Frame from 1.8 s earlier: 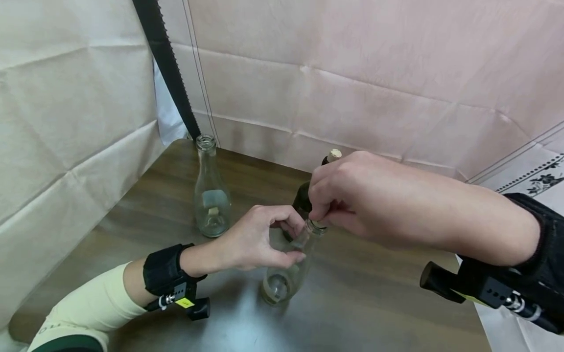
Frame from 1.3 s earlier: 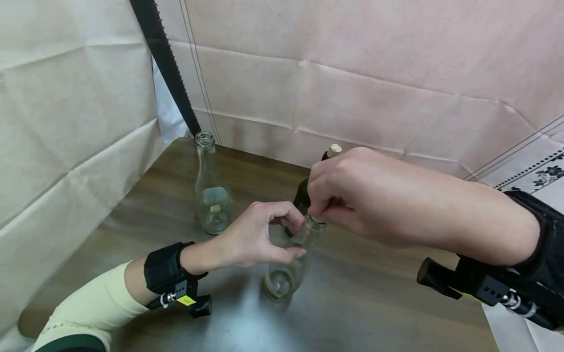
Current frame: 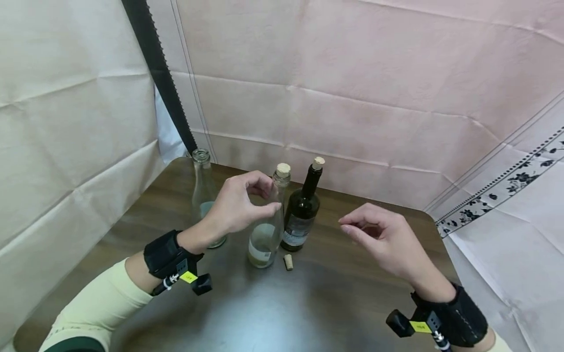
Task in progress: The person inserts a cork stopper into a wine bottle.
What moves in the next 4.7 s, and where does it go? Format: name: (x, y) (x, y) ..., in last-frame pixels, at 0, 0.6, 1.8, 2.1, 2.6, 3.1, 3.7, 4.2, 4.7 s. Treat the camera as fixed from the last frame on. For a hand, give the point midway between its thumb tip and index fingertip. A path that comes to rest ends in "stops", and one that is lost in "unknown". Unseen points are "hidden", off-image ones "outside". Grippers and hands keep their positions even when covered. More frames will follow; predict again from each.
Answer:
clear glass bottle with white label: (268, 225) (268, 213) (270, 206) stops
cork stopper: (283, 171) (279, 157) stops
cork stopper: (288, 262) (288, 262) (288, 262) (288, 262) (288, 262) (290, 258) (293, 257) (300, 253) (305, 253)
left hand: (274, 199) (272, 186) (263, 266) (263, 268) (262, 268) (263, 270) (264, 267) (294, 259) (304, 256)
right hand: (340, 228) (339, 243) (318, 264) (313, 271) (303, 262) (289, 258) (293, 258) (300, 254) (305, 255)

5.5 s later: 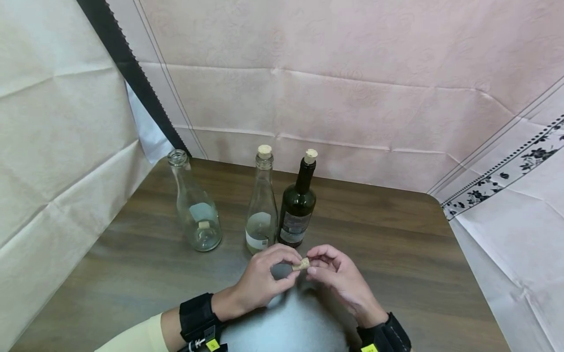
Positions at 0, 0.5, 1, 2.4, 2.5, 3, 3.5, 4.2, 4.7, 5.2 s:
clear glass bottle with pale blue label: (196, 206) (196, 206) (196, 206) (198, 207) (199, 207) (199, 212) (210, 233) (246, 269) (282, 286) (283, 288)
cork stopper: (301, 265) (298, 274) (304, 280) (314, 292) (313, 292) (315, 294) (318, 294) (328, 299) stops
left hand: (297, 269) (293, 280) (272, 267) (182, 168) (182, 169) (184, 175) (197, 193) (245, 235) (286, 254) (294, 259)
right hand: (306, 263) (303, 274) (309, 281) (318, 293) (318, 293) (320, 294) (323, 295) (332, 300) stops

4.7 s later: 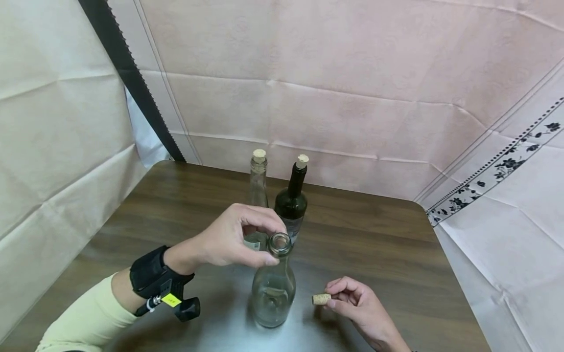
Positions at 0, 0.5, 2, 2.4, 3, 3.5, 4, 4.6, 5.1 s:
cork stopper: (322, 299) (319, 298) (298, 241) (295, 246) (293, 250) (294, 249) (297, 243) (301, 244) hidden
right hand: (326, 301) (324, 298) (293, 237) (285, 248) (282, 254) (280, 254) (281, 248) (278, 247) (288, 249)

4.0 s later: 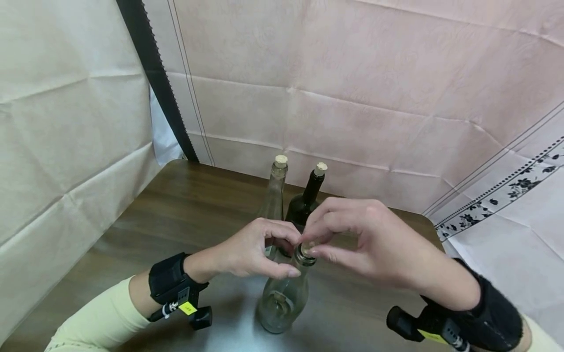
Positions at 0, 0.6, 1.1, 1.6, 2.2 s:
cork stopper: (308, 247) (311, 249) hidden hidden (309, 236)

